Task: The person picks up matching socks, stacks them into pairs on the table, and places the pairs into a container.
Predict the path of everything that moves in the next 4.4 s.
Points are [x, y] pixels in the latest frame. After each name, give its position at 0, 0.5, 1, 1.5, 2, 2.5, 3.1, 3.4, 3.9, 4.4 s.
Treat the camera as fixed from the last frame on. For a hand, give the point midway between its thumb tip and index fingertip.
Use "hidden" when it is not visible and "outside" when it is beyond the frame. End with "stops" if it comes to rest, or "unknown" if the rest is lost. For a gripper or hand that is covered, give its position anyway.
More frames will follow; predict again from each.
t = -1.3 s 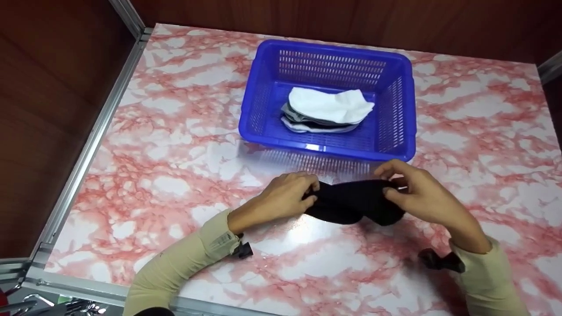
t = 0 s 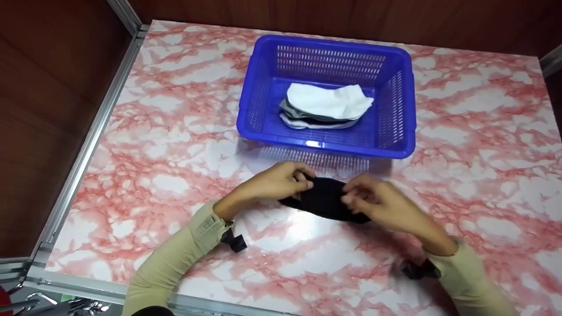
black ankle sock: [327, 197] [325, 199] [329, 200] [334, 198] [333, 194] [322, 187] [308, 197] [305, 200] [310, 197] [315, 193]
left hand: [318, 179] [327, 183] [336, 182] [339, 188] [329, 192] [308, 175] [292, 169] [291, 168] [294, 173] [300, 177]
right hand: [348, 194] [337, 195] [339, 196] [350, 191] [359, 183] [362, 188] [339, 211] [335, 216] [347, 195] [355, 192]

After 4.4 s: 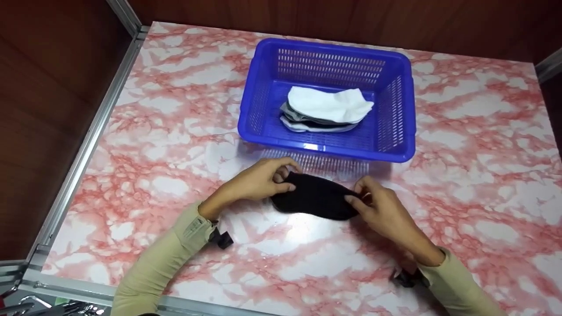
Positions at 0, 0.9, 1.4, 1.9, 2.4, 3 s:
black ankle sock: [315, 196] [329, 176] [338, 157] [335, 133] [332, 119] [328, 99]
left hand: [300, 179] [306, 158] [308, 138] [308, 118] [308, 105] [312, 87]
right hand: [355, 195] [371, 183] [384, 151] [382, 126] [374, 114] [366, 90]

